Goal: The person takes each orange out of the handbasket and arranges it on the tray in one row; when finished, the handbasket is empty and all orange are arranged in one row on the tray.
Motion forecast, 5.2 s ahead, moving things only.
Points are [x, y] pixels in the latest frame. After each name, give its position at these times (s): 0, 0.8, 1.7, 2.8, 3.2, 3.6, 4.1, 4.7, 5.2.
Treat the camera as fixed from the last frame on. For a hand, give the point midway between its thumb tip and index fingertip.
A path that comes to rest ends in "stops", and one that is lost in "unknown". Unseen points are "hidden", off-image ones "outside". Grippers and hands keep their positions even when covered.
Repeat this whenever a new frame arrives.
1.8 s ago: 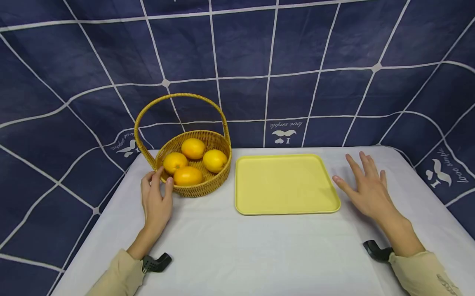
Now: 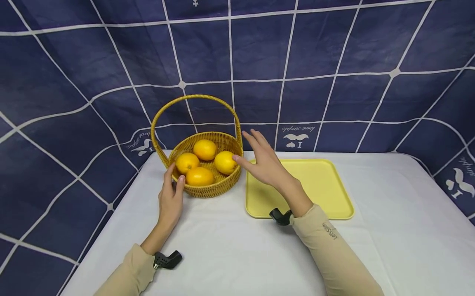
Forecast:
orange: [200, 177] [200, 177] [196, 175] [217, 153] [244, 148] [255, 162] [255, 165] stops
right hand: [236, 144] [217, 161] [188, 173] [211, 150] [242, 142] [255, 155] [254, 159] [252, 144] [235, 146]

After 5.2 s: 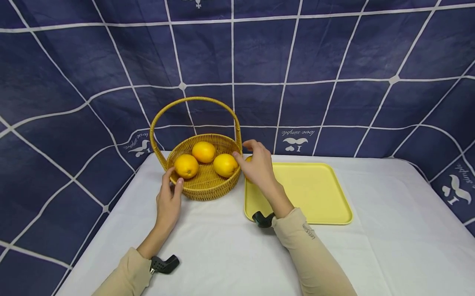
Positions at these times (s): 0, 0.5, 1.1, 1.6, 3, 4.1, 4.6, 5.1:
yellowish orange: [225, 165] [225, 165] [221, 164] [219, 161] [277, 163] [277, 168] stops
right hand: [236, 149] [218, 154] [211, 165] [211, 159] [275, 155] [265, 147] [251, 151] [240, 157]

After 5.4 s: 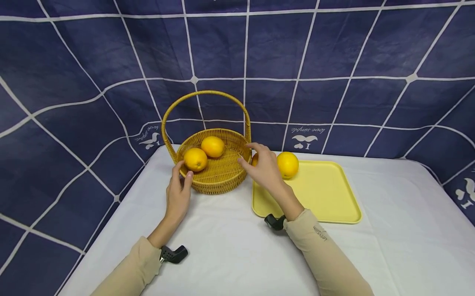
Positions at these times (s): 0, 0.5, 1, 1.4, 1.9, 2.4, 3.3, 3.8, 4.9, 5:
orange: [195, 160] [195, 160] [195, 159] [194, 160] [197, 167] [219, 157] [301, 146] [311, 160] [310, 166] [310, 166]
right hand: [239, 152] [205, 151] [192, 152] [190, 154] [191, 163] [214, 153] [300, 141] [312, 154] [311, 141] [309, 138]

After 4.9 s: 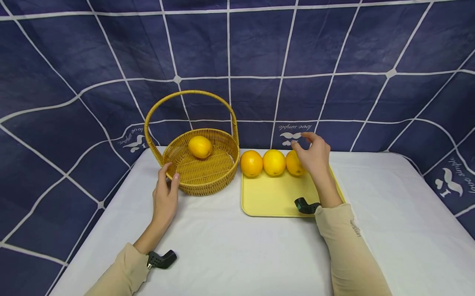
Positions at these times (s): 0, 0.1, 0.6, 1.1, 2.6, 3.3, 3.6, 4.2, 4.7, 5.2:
orange: [200, 147] [200, 147] [200, 147] [200, 147] [197, 147] [189, 151] [187, 153] [192, 155] [224, 147] [283, 146]
right hand: [297, 138] [295, 135] [277, 139] [264, 145] [197, 135] [187, 147] [182, 149] [185, 150] [219, 141] [283, 137]

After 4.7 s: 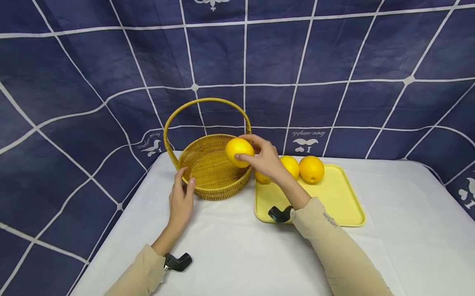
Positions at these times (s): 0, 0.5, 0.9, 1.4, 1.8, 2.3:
orange: [240, 152] [298, 152] [327, 151] [337, 166] stops
right hand: [235, 146] [297, 142] [328, 142] [338, 158] stops

